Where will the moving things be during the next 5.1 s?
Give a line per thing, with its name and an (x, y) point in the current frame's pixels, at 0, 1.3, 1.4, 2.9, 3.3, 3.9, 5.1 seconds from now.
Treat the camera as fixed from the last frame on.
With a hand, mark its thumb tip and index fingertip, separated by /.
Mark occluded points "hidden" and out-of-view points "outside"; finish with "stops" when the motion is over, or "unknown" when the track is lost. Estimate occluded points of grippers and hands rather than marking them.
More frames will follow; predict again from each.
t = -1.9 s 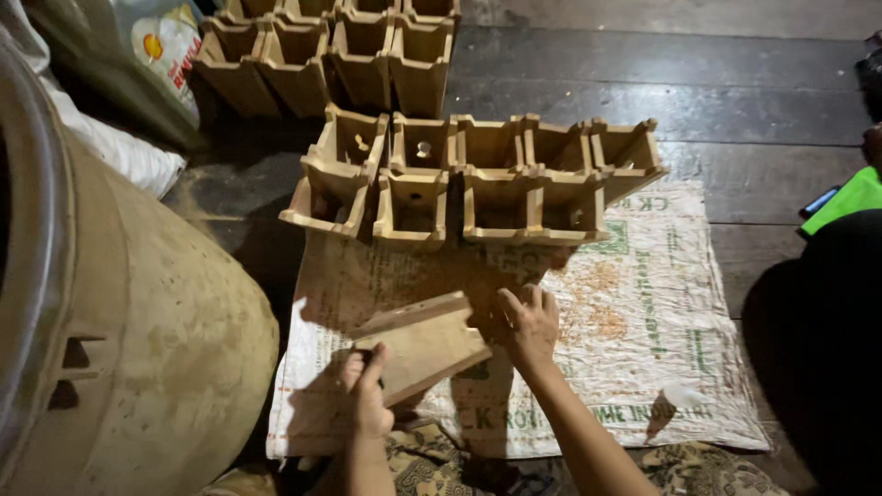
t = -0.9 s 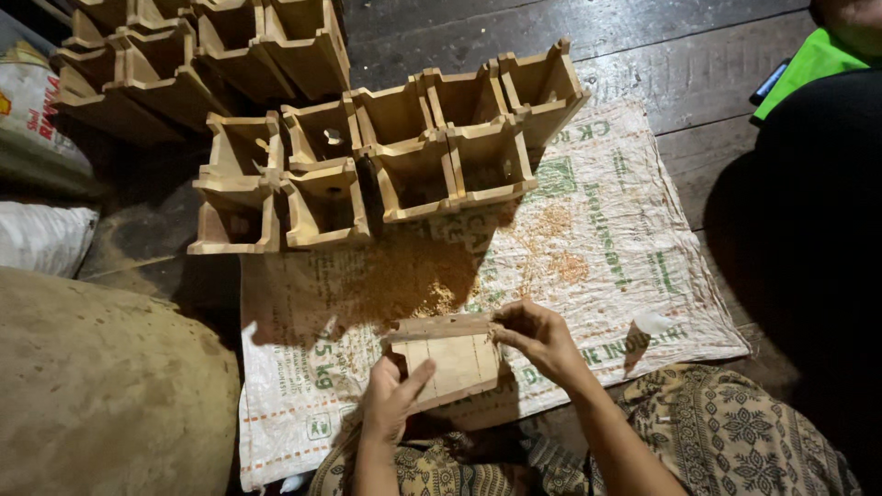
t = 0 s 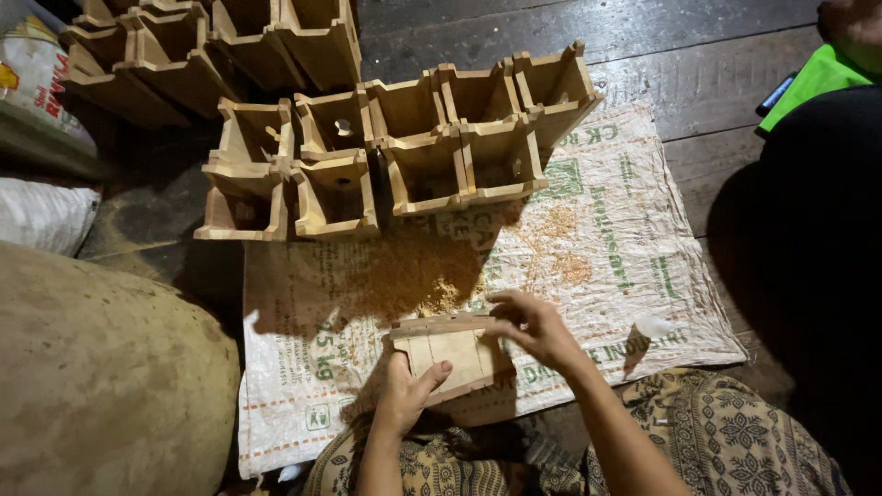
left hand: (448, 364)/(416, 368) (448, 362)/(418, 362) (451, 361)/(417, 363) (458, 362)/(427, 372) (449, 370)/(432, 354) (439, 375)/(421, 352) (454, 369)/(427, 371)
right hand: (495, 327)/(488, 302) (503, 292)/(502, 288) (507, 309)/(506, 306) (532, 314)/(525, 280) unknown

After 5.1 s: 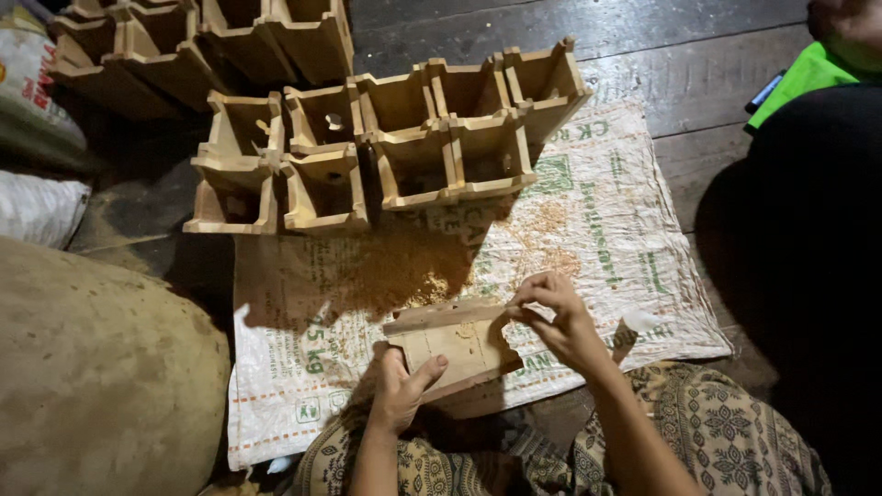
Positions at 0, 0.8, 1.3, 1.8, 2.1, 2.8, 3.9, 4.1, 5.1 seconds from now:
tapered wooden box: (453, 349) (468, 350) (468, 347) (467, 347) (470, 348) (470, 352) (466, 346) (467, 346) (474, 349)
left hand: (444, 362)/(417, 365) (465, 361)/(437, 362) (471, 370)/(448, 356) (471, 367)/(441, 356) (473, 369)/(431, 346) (468, 383)/(438, 350) (466, 368)/(449, 354) (466, 369)/(451, 355) (480, 371)/(453, 353)
right hand: (511, 317)/(509, 309) (478, 324)/(476, 302) (493, 334)/(494, 314) (462, 315)/(477, 310) (509, 310)/(504, 305) (493, 333)/(492, 314) (462, 326)/(471, 317) (465, 322)/(466, 315) (481, 270)/(483, 274)

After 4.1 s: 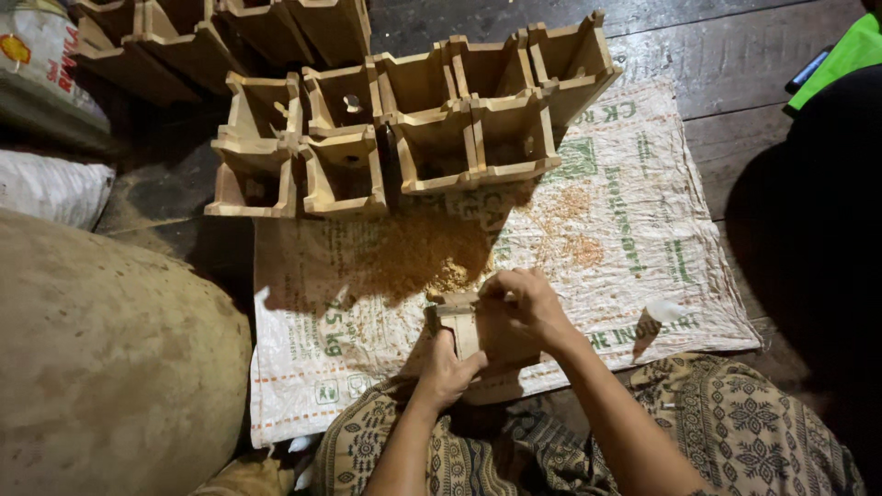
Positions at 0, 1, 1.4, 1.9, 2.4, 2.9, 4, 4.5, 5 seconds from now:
left hand: (484, 355)/(468, 340) (498, 358)/(470, 339) (467, 364)/(460, 350) (483, 365)/(469, 336) (473, 372)/(466, 324) (493, 360)/(467, 349) (472, 369)/(464, 348) (479, 373)/(476, 329) (462, 376)/(466, 353)
right hand: (484, 307)/(485, 301) (499, 256)/(502, 259) (474, 303)/(482, 298) (452, 356)/(447, 324) (464, 348)/(459, 308) (502, 248)/(488, 244) (465, 353)/(458, 321) (452, 360)/(441, 327) (462, 362)/(448, 331)

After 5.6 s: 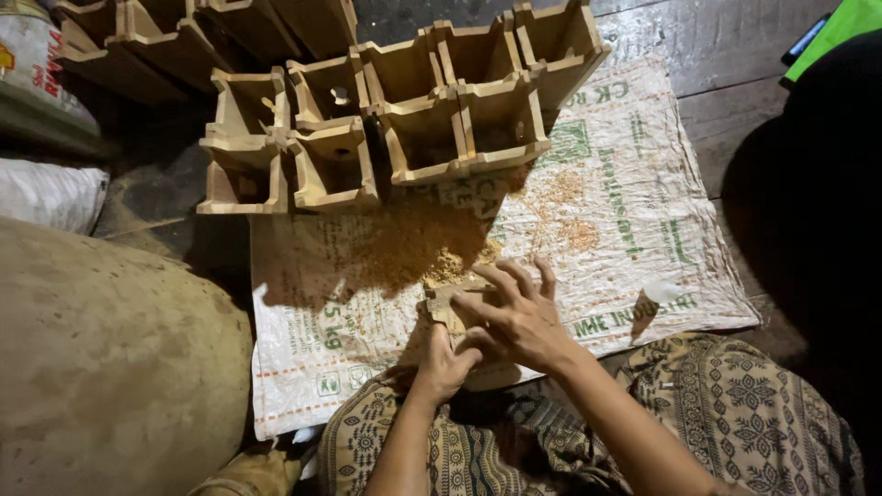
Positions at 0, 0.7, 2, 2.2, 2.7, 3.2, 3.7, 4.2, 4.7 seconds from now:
tapered wooden box: (482, 318) (482, 318) (480, 319) (482, 320) (451, 336) (494, 323) stops
left hand: (478, 360)/(464, 352) (479, 356)/(464, 341) (480, 351)/(459, 332) (482, 350)/(460, 338) (447, 359)/(412, 360) (496, 347)/(459, 334) (497, 342)/(469, 330) (492, 341)/(462, 338) (491, 340)/(459, 336)
right hand: (464, 334)/(455, 301) (469, 302)/(478, 288) (500, 293)/(501, 269) (496, 282)/(491, 274) (475, 259)/(465, 244) (532, 286)/(531, 280) (493, 314)/(500, 288) (493, 292)/(500, 277) (528, 296)/(527, 287)

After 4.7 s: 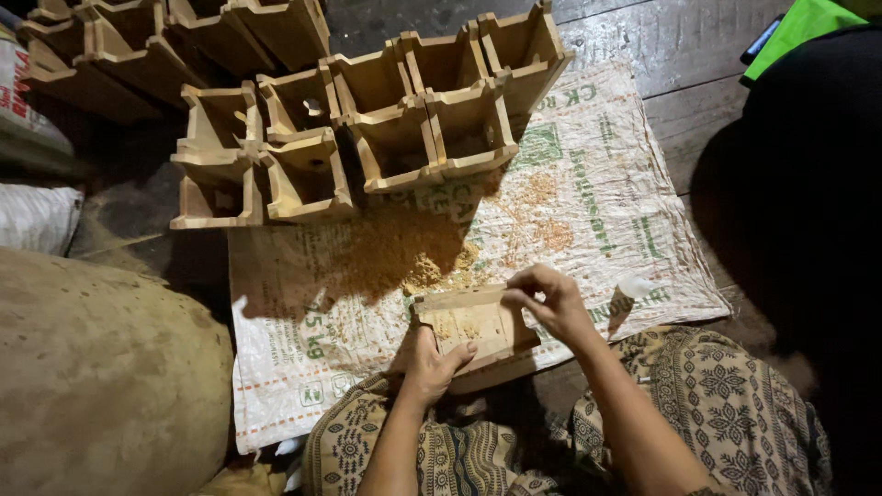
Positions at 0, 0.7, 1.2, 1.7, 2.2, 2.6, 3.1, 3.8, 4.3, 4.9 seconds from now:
left hand: (472, 345)/(441, 342) (473, 349)/(432, 336) (473, 346)/(447, 338) (470, 346)/(434, 334) (466, 350)/(449, 343) (475, 346)/(442, 336) (449, 361)/(447, 340) (456, 363)/(453, 331) (457, 363)/(453, 338) (463, 362)/(455, 344)
right hand: (506, 299)/(505, 291) (475, 261)/(469, 256) (468, 255)/(462, 251) (465, 299)/(461, 298) (451, 283)/(447, 280) (493, 248)/(493, 253) (438, 309)/(447, 298) (434, 352)/(430, 326) (433, 349)/(419, 314) (447, 344)/(435, 314)

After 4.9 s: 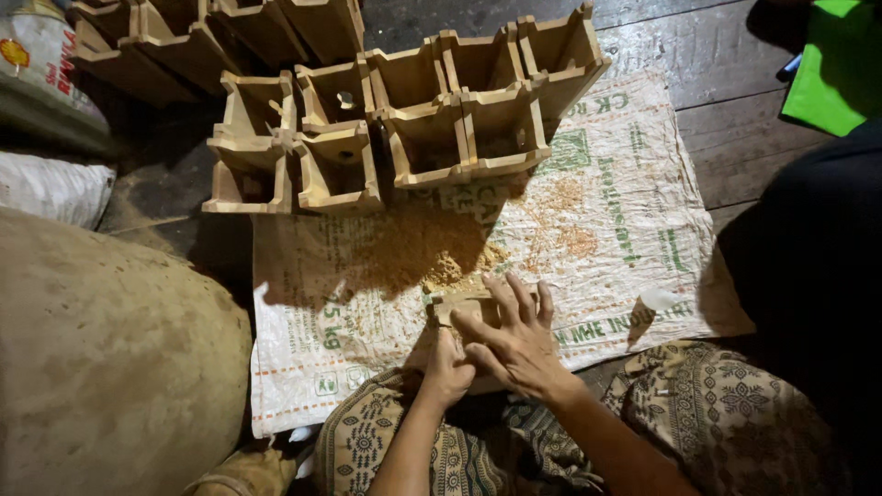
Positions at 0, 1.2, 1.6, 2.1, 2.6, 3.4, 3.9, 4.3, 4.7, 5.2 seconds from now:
left hand: (481, 362)/(474, 344) (480, 349)/(463, 335) (488, 347)/(469, 334) (481, 346)/(459, 329) (488, 354)/(468, 329) stops
right hand: (467, 343)/(455, 313) (492, 341)/(488, 315) (492, 337)/(489, 314) (492, 337)/(490, 315) (492, 338)/(490, 315) (493, 338)/(492, 317) (491, 337)/(489, 315) (485, 329)/(488, 317) (483, 294)/(474, 282) (495, 256)/(504, 251)

